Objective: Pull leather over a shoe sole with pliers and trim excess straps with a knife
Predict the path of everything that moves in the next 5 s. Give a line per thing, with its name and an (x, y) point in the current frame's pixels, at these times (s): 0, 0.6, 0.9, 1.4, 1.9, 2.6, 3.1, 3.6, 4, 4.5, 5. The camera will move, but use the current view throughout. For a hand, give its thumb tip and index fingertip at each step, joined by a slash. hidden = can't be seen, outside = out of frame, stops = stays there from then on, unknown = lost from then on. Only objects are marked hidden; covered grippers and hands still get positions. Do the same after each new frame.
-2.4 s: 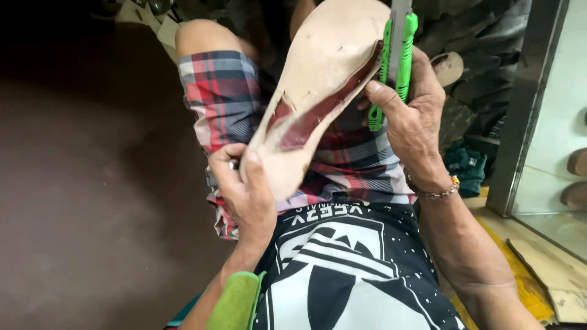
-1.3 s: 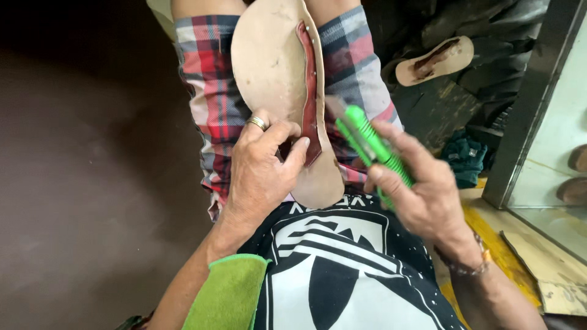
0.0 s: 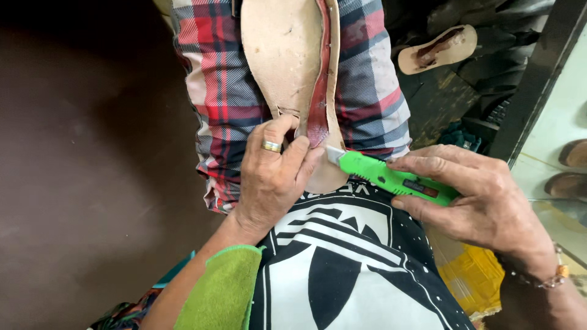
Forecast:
green utility knife: (394, 178) (377, 132) (383, 109) (363, 93) (351, 88) (354, 70) (353, 74) (354, 72) (356, 71) (374, 60) (381, 58)
left hand: (322, 143)/(304, 144) (312, 143)/(307, 145) (309, 143)/(306, 144) stops
right hand: (396, 209)/(395, 165) (365, 127)/(379, 103) (386, 83)/(397, 66) (349, 59)/(363, 45) (321, 53)/(336, 43) (335, 24)/(345, 21) (334, 31)/(347, 29) (341, 29)/(352, 26) (350, 26)/(360, 24) (377, 11)/(381, 13) (389, 4)/(396, 14)

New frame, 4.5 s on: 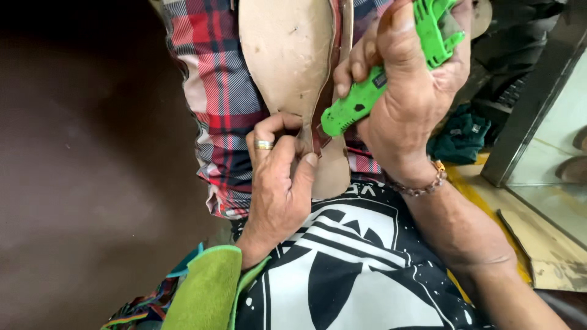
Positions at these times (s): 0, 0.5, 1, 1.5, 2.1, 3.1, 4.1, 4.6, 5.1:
tan sandal sole with red leather straps: (298, 81) (301, 79) (300, 77) (302, 71) (304, 71) (308, 71) (313, 73) (312, 72) (307, 80)
green utility knife: (385, 75) (394, 73) (397, 69) (396, 66) (417, 39) (412, 45) (423, 41) (430, 39) outside
thin red leather offcut: hidden (316, 144) (318, 144) (320, 142) (322, 136) (323, 139) (314, 134) (314, 136) (316, 160)
left hand: (310, 155)/(306, 159) (309, 157)/(306, 160) (309, 159)/(308, 163) (314, 162)/(312, 165) (314, 161)/(313, 165) (314, 165)/(314, 168) (294, 169)/(295, 173) (297, 170)/(293, 177) (292, 199)/(288, 206)
right hand: (390, 20)/(394, 18) (405, 14)/(412, 21) (410, 7)/(423, 6) (424, 2)/outside outside outside unknown

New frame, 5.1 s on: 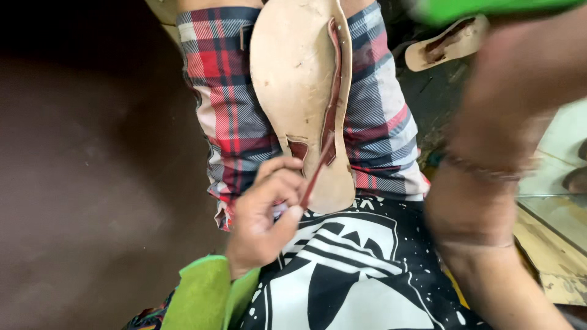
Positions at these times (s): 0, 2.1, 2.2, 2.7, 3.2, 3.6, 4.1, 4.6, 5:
tan sandal sole with red leather straps: (307, 101) (307, 101) (303, 108) (282, 131) (323, 107) (318, 118) (315, 123) (318, 119) (339, 114)
left hand: (294, 208)/(291, 215) (303, 78)/(290, 16) (299, 63)/outside (272, 64)/(244, 38) (208, 123)/(212, 131) (208, 140)/(209, 119) (309, 94)/(297, 98) (304, 104)/(309, 88) (346, 132)/(341, 133)
right hand: (524, 3)/(533, 34) outside (369, 19)/(386, 21) (327, 181)/(337, 139) (375, 52)/(365, 16) (385, 45)/(389, 8) (382, 44)/(391, 15) (386, 37)/(396, 18) (389, 44)/(397, 22)

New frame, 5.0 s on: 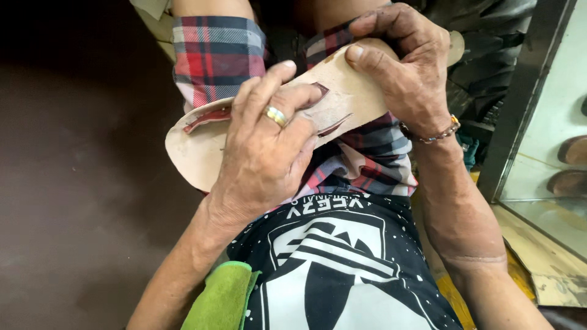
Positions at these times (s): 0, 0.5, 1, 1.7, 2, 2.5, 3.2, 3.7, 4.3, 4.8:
tan sandal sole with red leather straps: (307, 112) (281, 114) (296, 124) (252, 153) (255, 162) (245, 176) (247, 179) (241, 185) (238, 189) (239, 191)
left hand: (315, 129)/(309, 130) (299, 137)/(299, 157) (281, 155)/(288, 145) (179, 142)/(175, 132) (211, 131)/(209, 127) (225, 141)/(223, 140) (226, 147)/(231, 148) (222, 148)/(223, 151) (220, 149)/(220, 152) (220, 150)/(218, 153)
right hand: (351, 46)/(358, 27) (351, 56)/(357, 37) (357, 63)/(369, 43) (358, 106)/(364, 93) (345, 178)/(347, 152) (241, 142)/(245, 131) (236, 148)/(240, 140) (224, 152)/(220, 143) (217, 157)/(217, 148) (216, 158)/(216, 149)

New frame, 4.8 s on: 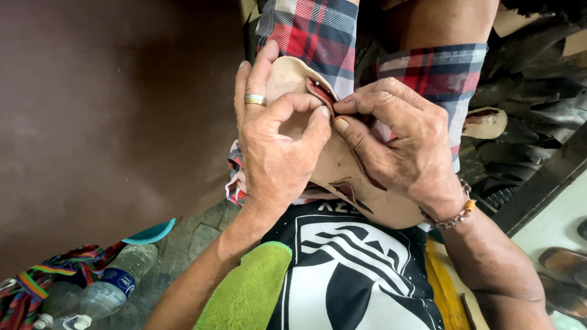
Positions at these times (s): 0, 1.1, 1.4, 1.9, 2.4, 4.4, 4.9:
tan sandal sole with red leather straps: (332, 158) (317, 160) (321, 159) (342, 159) (351, 163) (370, 136) (366, 141)
left hand: (325, 112)/(322, 114) (304, 122)/(305, 127) (308, 120)/(307, 124) (315, 118)/(316, 120) (316, 120)/(321, 116) (345, 93)/(345, 97) (337, 104)/(338, 102)
right hand: (334, 116)/(339, 108) (317, 125)/(324, 117) (320, 122)/(326, 113) (330, 118)/(344, 113) (329, 107)/(363, 116) unknown

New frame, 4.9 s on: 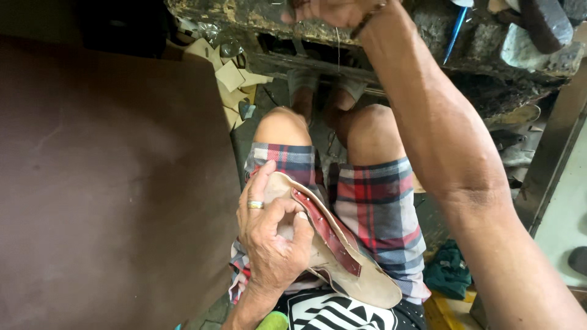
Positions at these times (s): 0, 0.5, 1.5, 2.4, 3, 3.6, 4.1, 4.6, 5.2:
tan sandal sole with red leather straps: (326, 243) (342, 212) (349, 213) (347, 212) (345, 211) (345, 211) (348, 216) (351, 211) (353, 213)
metal pliers: hidden (419, 83) (414, 209) (413, 203) (411, 200) (410, 200) (405, 204) (397, 205) (400, 210)
left hand: (300, 219)/(300, 217) (346, 159)/(343, 155) (364, 175)/(366, 177) (368, 175)/(369, 181) (371, 178)/(370, 184) (368, 179)/(368, 182) (356, 180)/(356, 182) (350, 177)/(356, 178) (356, 189)/(361, 185)

